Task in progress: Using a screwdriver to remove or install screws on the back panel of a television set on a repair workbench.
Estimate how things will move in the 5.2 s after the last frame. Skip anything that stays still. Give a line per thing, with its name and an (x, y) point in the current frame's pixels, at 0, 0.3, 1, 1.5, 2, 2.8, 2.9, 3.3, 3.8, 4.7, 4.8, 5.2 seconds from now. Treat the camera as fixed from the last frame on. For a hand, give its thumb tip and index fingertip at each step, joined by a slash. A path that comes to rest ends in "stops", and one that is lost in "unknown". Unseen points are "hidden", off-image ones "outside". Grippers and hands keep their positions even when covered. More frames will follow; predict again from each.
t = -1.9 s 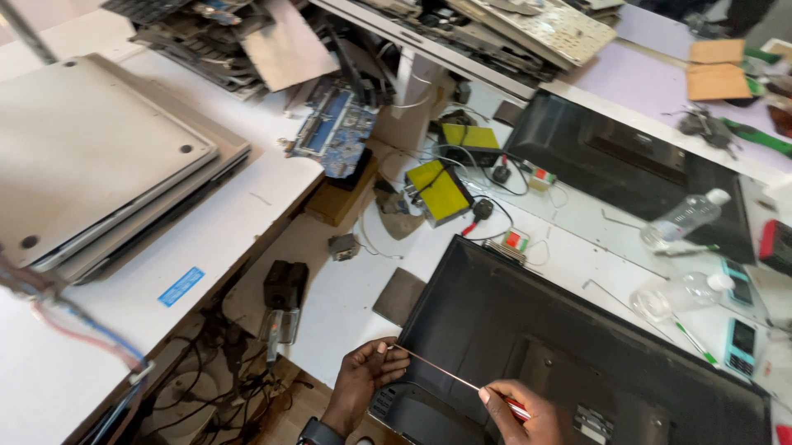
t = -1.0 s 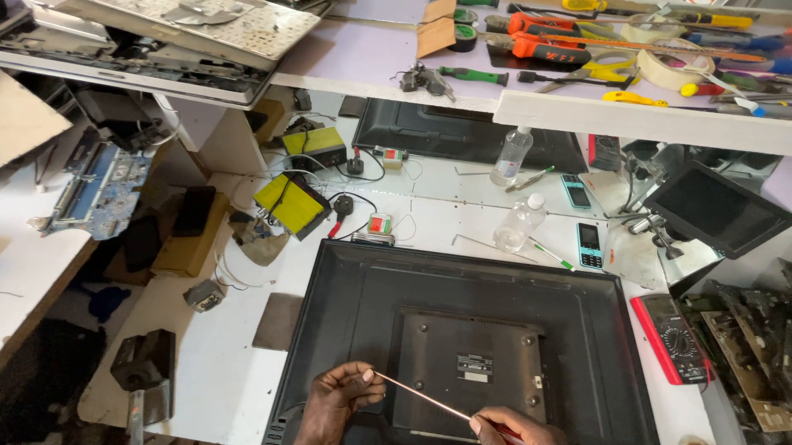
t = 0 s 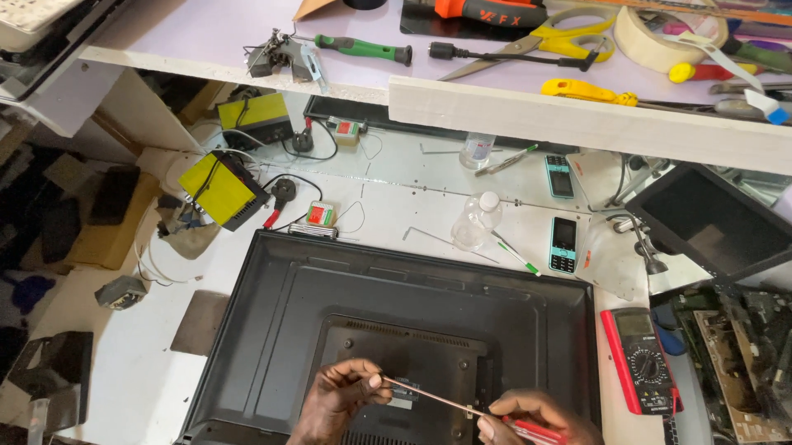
red-handled screwdriver: (473, 410) (473, 387) (448, 325) (439, 324) (422, 324) (389, 312) (395, 315) (394, 326) (407, 329) (397, 332) (402, 331) (406, 335)
left hand: (378, 376)/(382, 371) (399, 357)/(401, 353) (390, 341)/(385, 327) (390, 340)/(384, 326) (390, 340)/(387, 327) (395, 328)/(408, 328) (394, 329)/(406, 332) (396, 332)/(407, 331) (400, 332)/(408, 337) (404, 337)/(408, 340) (405, 337)/(407, 340) (406, 341)/(407, 330)
right hand: (485, 426)/(489, 407) (443, 374)/(428, 362) (420, 323)/(412, 327) (412, 322)/(408, 324) (398, 321)/(407, 333) (405, 319)/(391, 309) (396, 318)/(410, 322) (394, 328)/(423, 341) (398, 344)/(420, 332) (407, 333)/(431, 342) (407, 328)/(437, 346) (428, 345)/(424, 340)

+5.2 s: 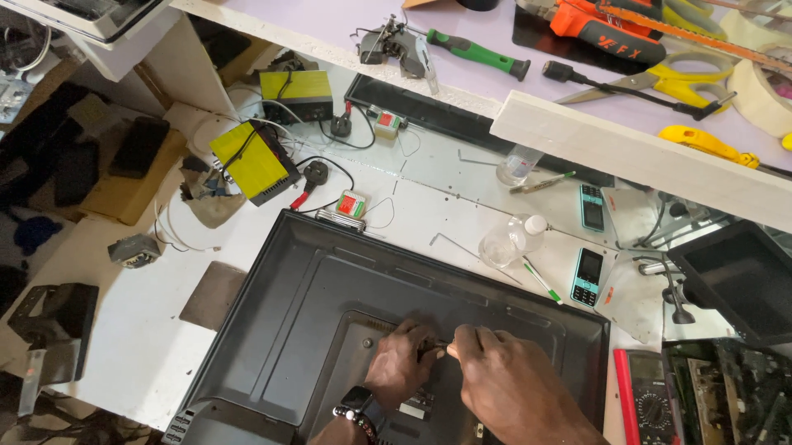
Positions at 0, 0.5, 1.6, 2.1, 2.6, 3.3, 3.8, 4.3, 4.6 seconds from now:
red-handled screwdriver: (448, 349) (450, 347) (423, 385) (204, 395) (191, 396) (253, 412) outside outside outside
left hand: (432, 350)/(432, 339) (433, 358)/(430, 337) (359, 384)/(375, 375) (142, 371)/(151, 354) (142, 383)/(148, 368) (189, 378)/(190, 379) (367, 431)/(369, 431) outside outside
right hand: (470, 363)/(469, 358) (465, 344)/(478, 351) (385, 381)/(376, 382) (174, 387)/(164, 374) (159, 385)/(157, 380) (210, 397)/(206, 386) outside outside outside

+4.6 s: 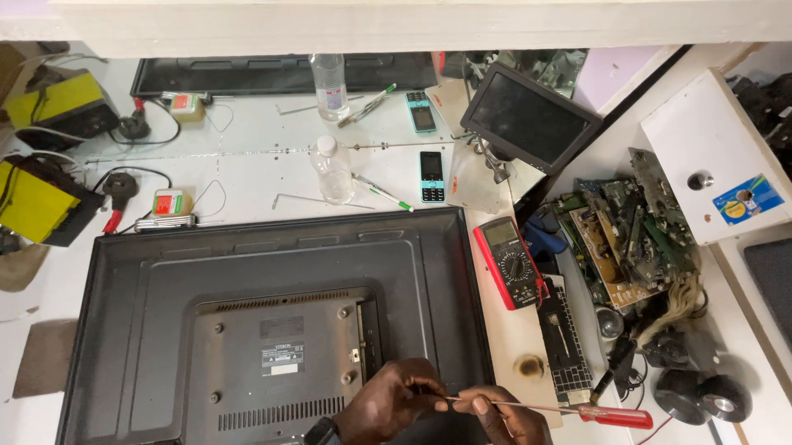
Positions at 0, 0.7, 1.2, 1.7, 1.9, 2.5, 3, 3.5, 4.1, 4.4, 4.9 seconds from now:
red-handled screwdriver: (547, 409) (573, 432) (550, 423) (539, 418) (529, 416) (511, 419) (509, 408) (512, 434) stops
left hand: (449, 399)/(448, 402) (389, 417)/(397, 362) (414, 423)/(411, 385) (434, 433)/(439, 403) (436, 438)/(440, 402) (440, 432)/(444, 403) (479, 411)/(482, 407) (487, 418)/(489, 421) (485, 424)/(491, 423) (484, 423)/(485, 424) (491, 420)/(500, 419)
right hand: (478, 398)/(460, 397) (517, 405)/(500, 406) (503, 407)/(489, 405) (496, 403)/(482, 403) (491, 400)/(477, 401) (478, 408)/(472, 404) (485, 410)/(485, 392) (502, 432)/(520, 422) (506, 426)/outside (500, 421)/outside (519, 435)/(524, 427)

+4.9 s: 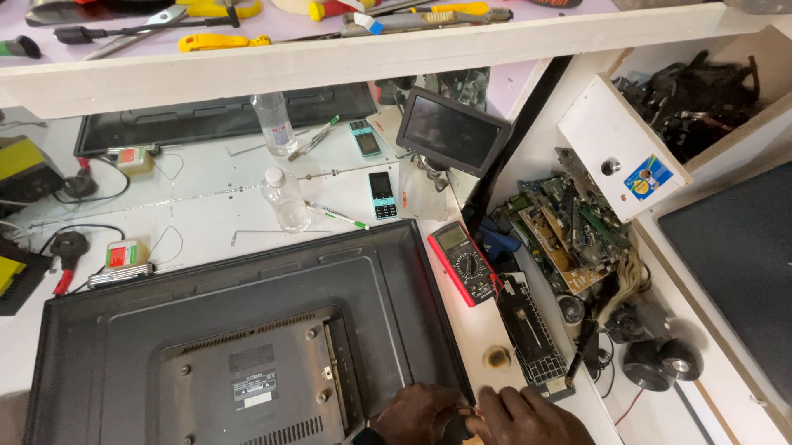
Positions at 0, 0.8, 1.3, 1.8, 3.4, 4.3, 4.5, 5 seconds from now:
red-handled screwdriver: (473, 412) (471, 414) (472, 413) (471, 416) (340, 428) outside outside outside
left hand: (460, 407)/(469, 405) (459, 410)/(461, 413) (425, 436)/(429, 403) outside/(401, 426) outside/(279, 432) outside outside outside
right hand: (482, 411)/(486, 403) (471, 415)/(493, 408) (476, 437)/(489, 418) (476, 436)/(492, 423) (316, 440)/(325, 415) outside outside outside

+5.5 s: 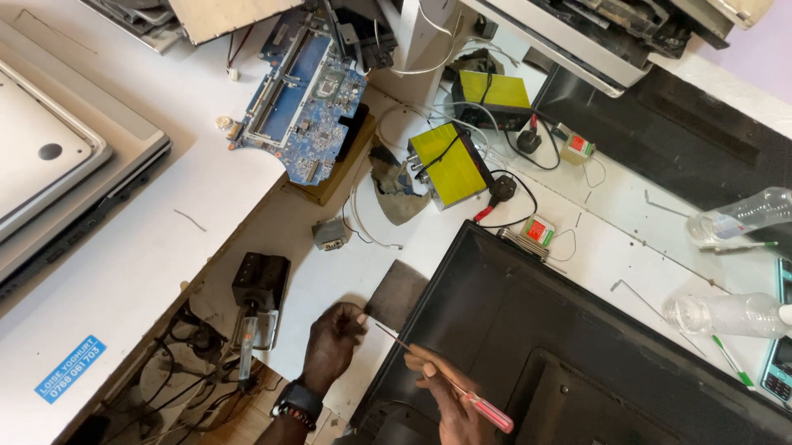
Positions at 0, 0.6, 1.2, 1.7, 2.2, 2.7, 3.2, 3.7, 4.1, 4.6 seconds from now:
red-handled screwdriver: (444, 377) (543, 431) outside outside outside outside outside outside outside outside
left hand: (362, 314)/(363, 320) (431, 363)/(431, 355) outside outside outside outside outside outside outside outside
right hand: (430, 359)/(411, 347) (531, 416)/(493, 401) outside outside outside outside outside outside outside outside

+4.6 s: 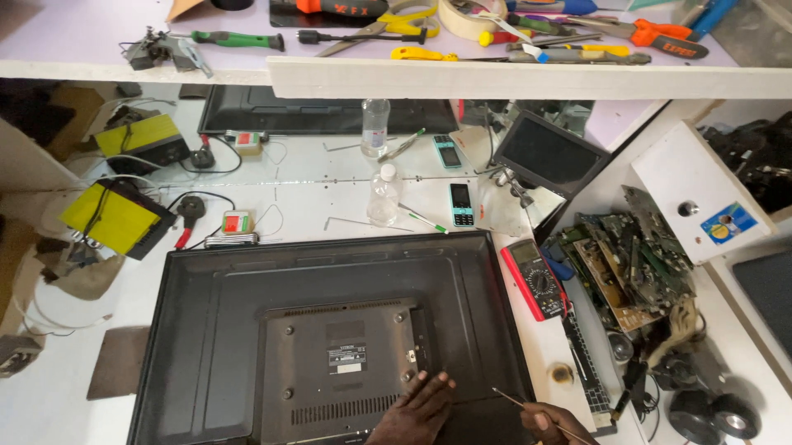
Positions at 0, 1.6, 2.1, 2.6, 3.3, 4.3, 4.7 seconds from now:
red-handled screwdriver: (549, 423) hidden hidden (407, 402) (460, 423) (479, 423) (479, 422)
left hand: (444, 419)/(448, 398) outside outside outside outside outside/(430, 435) outside/(429, 431)

